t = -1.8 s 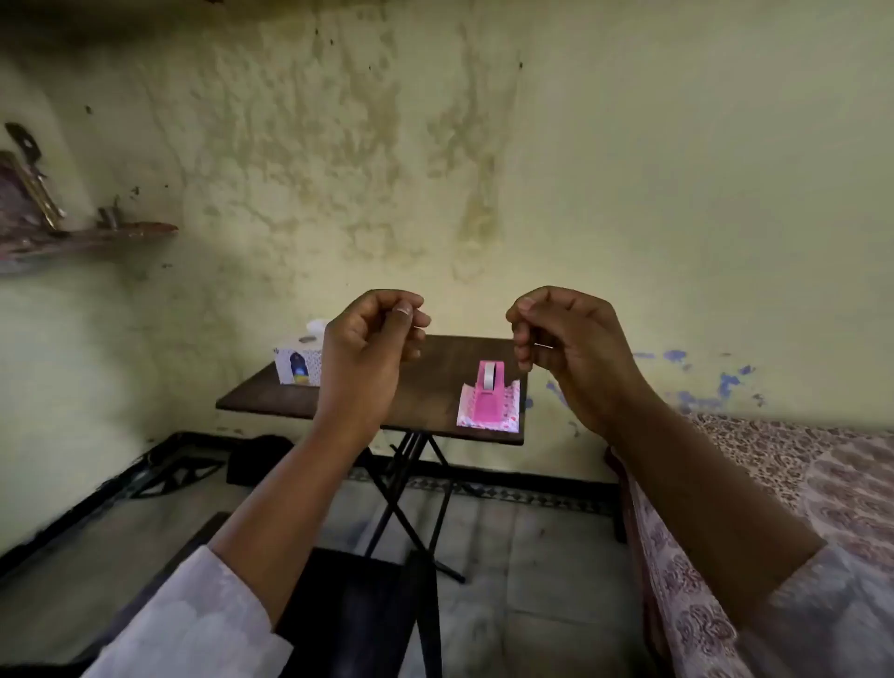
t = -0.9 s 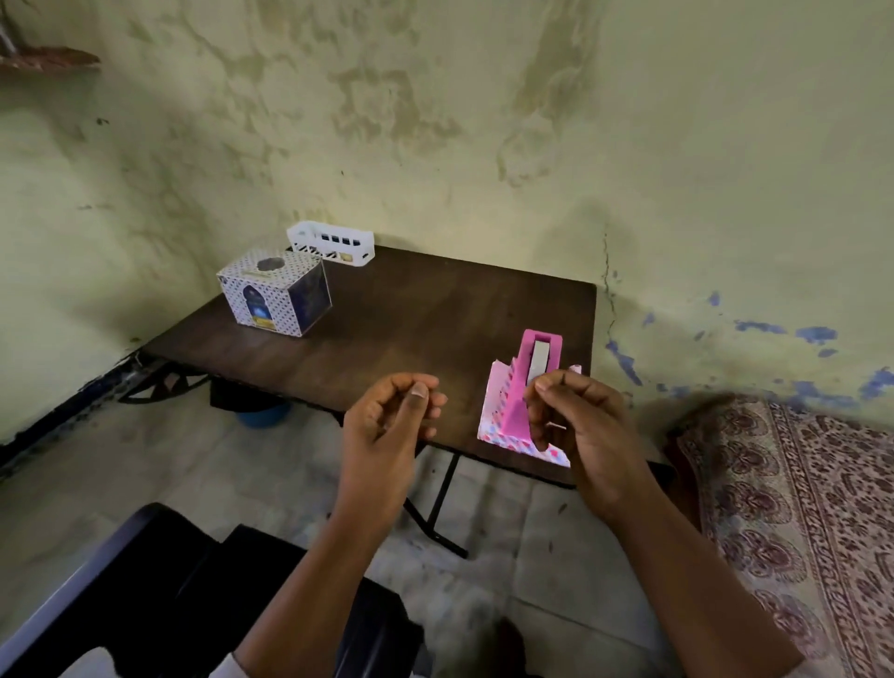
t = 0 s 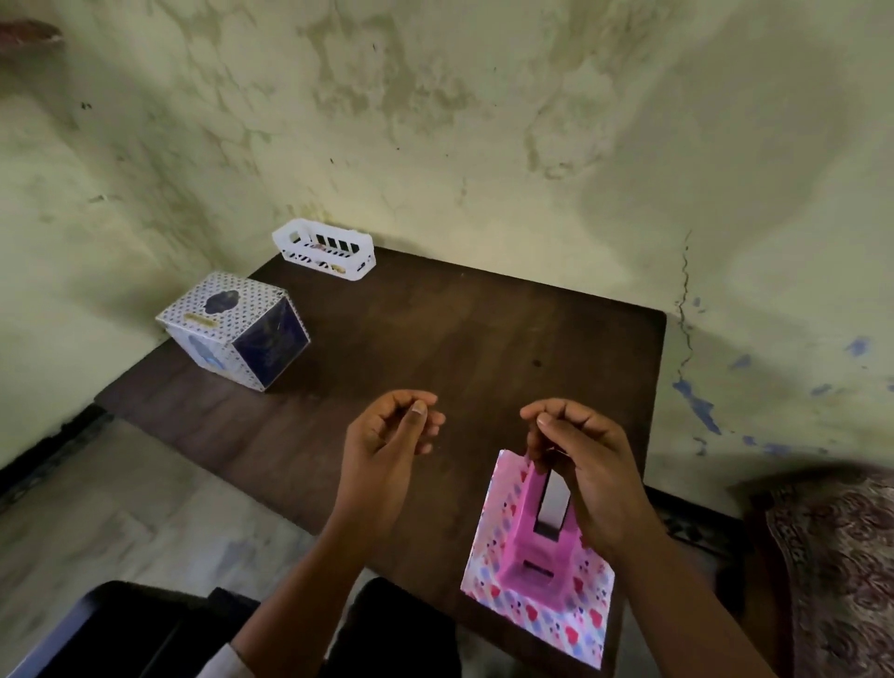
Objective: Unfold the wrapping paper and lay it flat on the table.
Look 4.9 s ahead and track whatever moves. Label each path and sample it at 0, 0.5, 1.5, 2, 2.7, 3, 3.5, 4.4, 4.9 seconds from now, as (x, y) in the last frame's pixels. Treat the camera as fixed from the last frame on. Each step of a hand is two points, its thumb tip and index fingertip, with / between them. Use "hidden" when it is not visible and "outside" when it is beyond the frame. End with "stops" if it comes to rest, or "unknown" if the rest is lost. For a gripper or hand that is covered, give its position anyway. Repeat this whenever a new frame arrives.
blue and white patterned Taj Mahal tea box: (233, 330) (233, 330) (233, 330) (262, 319) (286, 334) (288, 326) stops
pink tape dispenser: (546, 534) (546, 534) (546, 534) (546, 534) (546, 534) (546, 534) (546, 534) (506, 468) (475, 435)
heart-patterned wrapping paper: (539, 558) (539, 558) (539, 558) (539, 558) (539, 558) (539, 558) (539, 558) (447, 506) (395, 497)
left hand: (419, 407)/(438, 401) (367, 337)/(379, 332) (214, 306)/(229, 302) (191, 313)/(186, 295) (159, 365)/(172, 359) (175, 395)/(134, 364) (416, 580)/(459, 542) (383, 531)/(414, 512) (337, 532)/(378, 484)
right hand: (539, 421)/(520, 418) (420, 359)/(414, 347) (260, 347)/(254, 334) (249, 365)/(255, 351) (216, 421)/(245, 384) (231, 444)/(251, 406) (437, 566)/(487, 578) (431, 512)/(479, 523) (381, 478)/(420, 474)

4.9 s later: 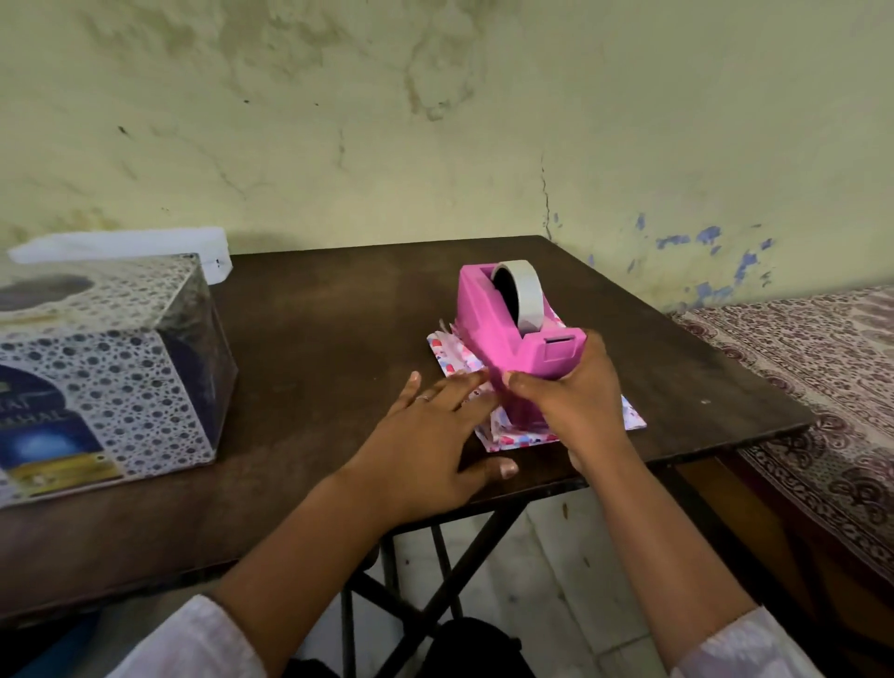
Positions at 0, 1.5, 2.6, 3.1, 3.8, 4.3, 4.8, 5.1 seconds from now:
pink tape dispenser: (515, 335) (624, 321) stops
heart-patterned wrapping paper: (524, 398) (394, 385) (366, 404) (362, 407) (367, 370) (362, 311) (373, 324) (408, 373)
left hand: (517, 456)/(509, 381) (357, 421)/(328, 350) (299, 392)/(277, 338) (294, 341)/(283, 321) (307, 285)/(293, 266) (271, 272)/(278, 271) (246, 383)/(297, 361) (349, 380)/(359, 352)
right hand: (503, 377)/(551, 334) (441, 372)/(421, 380) (394, 374)/(396, 346) (369, 350)/(368, 303) (377, 322)/(386, 283) (408, 272)/(406, 269) (396, 393)/(382, 396) (415, 356)/(392, 343)

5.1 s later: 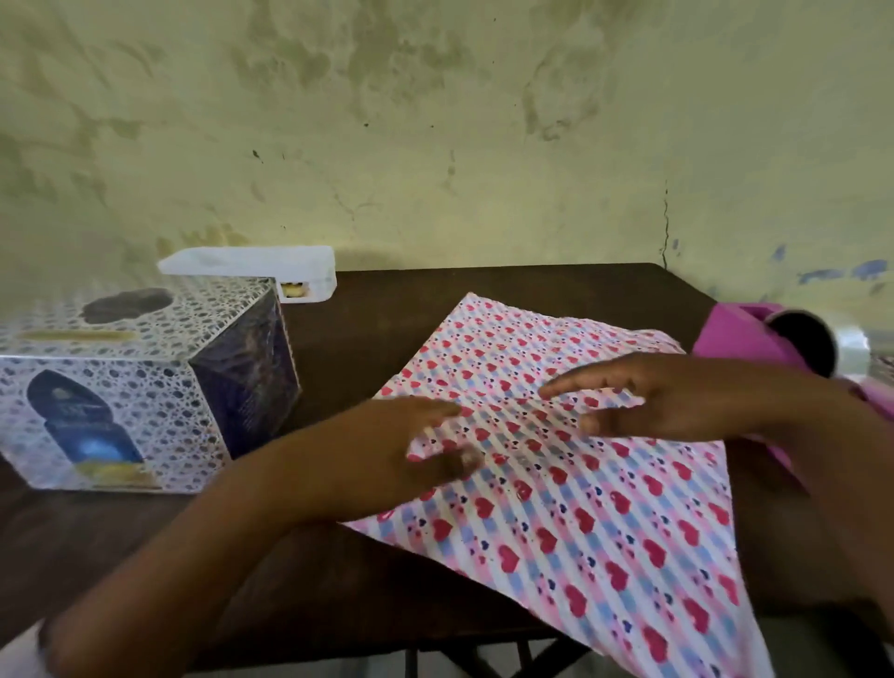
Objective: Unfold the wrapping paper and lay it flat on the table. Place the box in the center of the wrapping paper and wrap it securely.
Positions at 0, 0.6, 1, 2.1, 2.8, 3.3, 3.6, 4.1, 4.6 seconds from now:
blue and white patterned Taj Mahal tea box: (140, 383) (140, 383) (140, 383) (140, 383) (140, 383) (140, 383) (140, 383) (153, 385) (286, 288)
heart-patterned wrapping paper: (552, 447) (485, 436) (458, 436) (433, 358) (440, 362) (432, 425) (330, 520) stops
left hand: (487, 452)/(481, 404) (467, 480)/(459, 402) (469, 491)/(483, 419) (532, 440)/(523, 417) (488, 492)/(490, 421) (485, 505)/(484, 431) (424, 430)/(420, 358) outside (114, 228)/(173, 236)
right hand: (565, 429)/(524, 401) (526, 481)/(523, 419) (516, 487)/(493, 476) (551, 127)/(534, 87) (453, 354)/(459, 328) (469, 401)/(464, 365) (434, 385)/(441, 359) (200, 321)/(231, 318) (369, 190)/(329, 230)

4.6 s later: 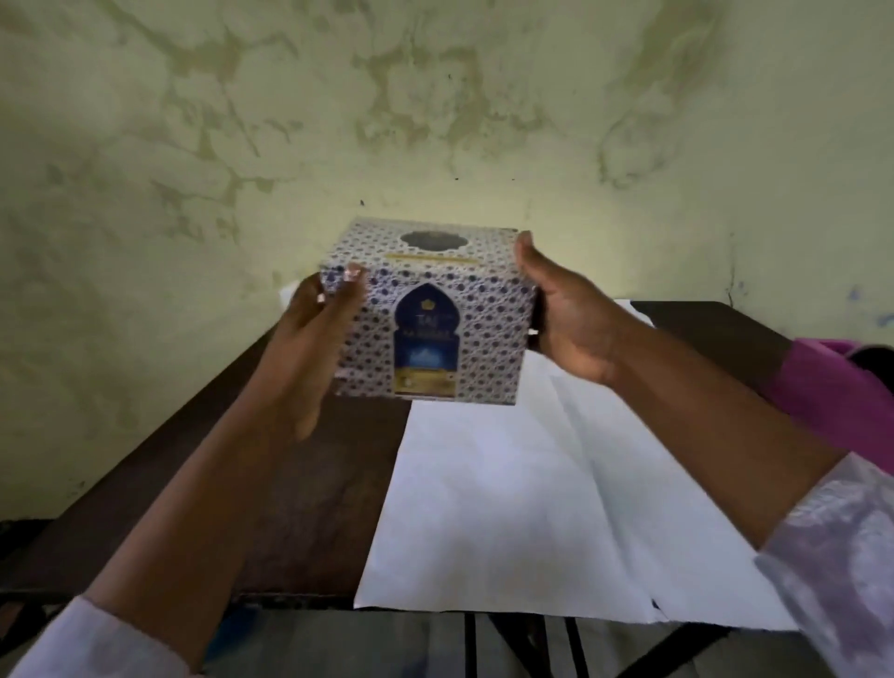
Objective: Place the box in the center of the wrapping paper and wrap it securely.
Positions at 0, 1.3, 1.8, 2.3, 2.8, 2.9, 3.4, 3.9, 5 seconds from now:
blue and white patterned Taj Mahal tea box: (430, 310) (588, 365) (588, 365) (588, 365) (588, 365) (588, 365) (588, 365) (588, 365) (592, 383)
heart-patterned wrapping paper: (580, 461) (586, 441) (583, 430) (582, 430) (593, 407) (595, 409) (607, 401) (618, 435) (620, 449)
left hand: (361, 263)/(362, 269) (451, 309)/(444, 319) (474, 300)/(474, 303) (463, 281)/(468, 282) (453, 273)/(458, 266) (463, 283)/(462, 262) (459, 254)/(461, 227) (424, 303)/(440, 300) (644, 377)/(665, 301)

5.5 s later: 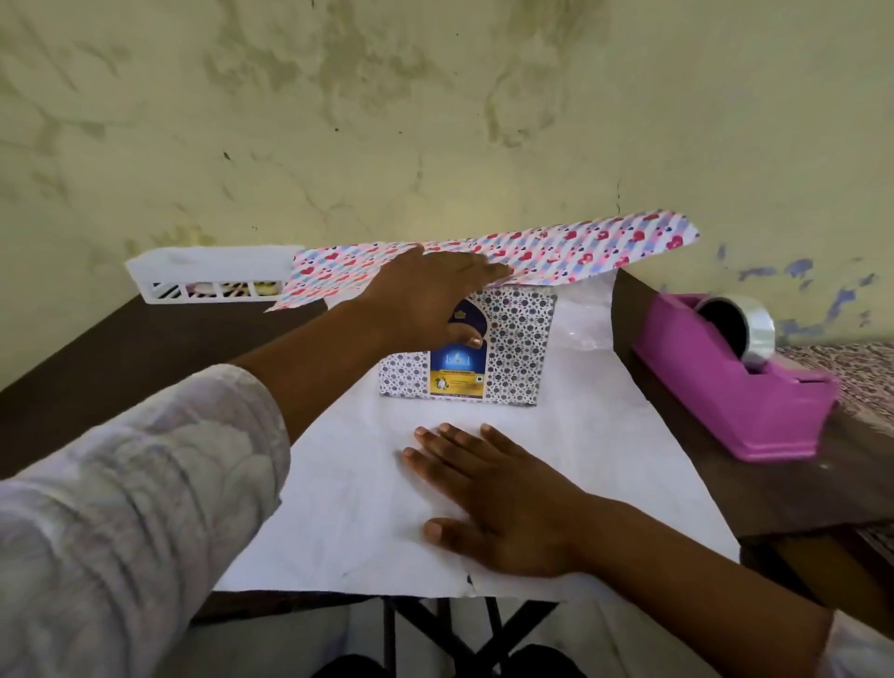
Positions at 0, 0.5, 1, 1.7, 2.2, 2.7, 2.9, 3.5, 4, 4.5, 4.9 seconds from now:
left hand: (481, 335)/(505, 257) (490, 323)/(504, 251) (492, 324)/(500, 260) (516, 315)/(521, 245) (566, 348)/(539, 249) (551, 339)/(545, 264) (539, 344)/(556, 263) (503, 326)/(524, 253) (500, 319)/(518, 252) (511, 316)/(532, 250) (500, 331)/(518, 278)
right hand: (424, 525)/(402, 442) (434, 540)/(407, 448) (501, 340)/(490, 276) (549, 334)/(542, 279) (432, 509)/(410, 438) (424, 529)/(411, 447) (486, 438)/(457, 442) (454, 510)/(436, 429) (446, 522)/(429, 438) (442, 513)/(429, 439) (490, 380)/(483, 379)

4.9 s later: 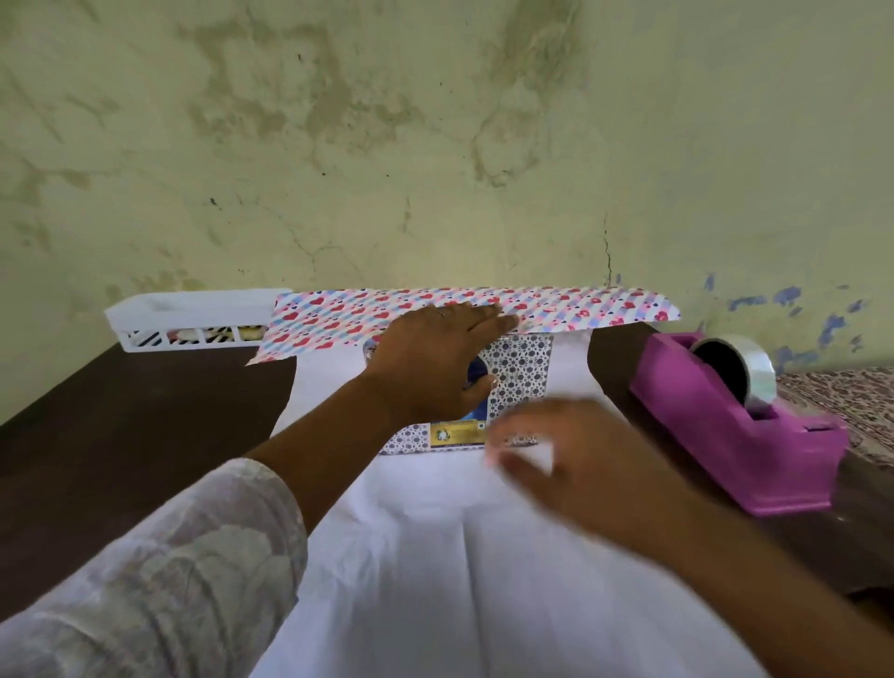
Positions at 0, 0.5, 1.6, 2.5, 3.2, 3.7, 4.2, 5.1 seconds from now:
pink tape dispenser: (736, 421) (736, 421) (744, 424) (729, 422) (710, 417) (696, 418) (701, 408) (706, 413)
left hand: (490, 379)/(507, 323) (396, 384)/(418, 331) (521, 347)/(528, 294) (520, 351)/(522, 300) (509, 362)/(509, 320) stops
right hand: (480, 443)/(472, 438) (543, 350)/(517, 312) (758, 489)/(808, 424) (752, 396)/(751, 401) (765, 389)/(783, 396) (738, 402)/(767, 413) (769, 387)/(783, 394) (788, 427)/(782, 445)

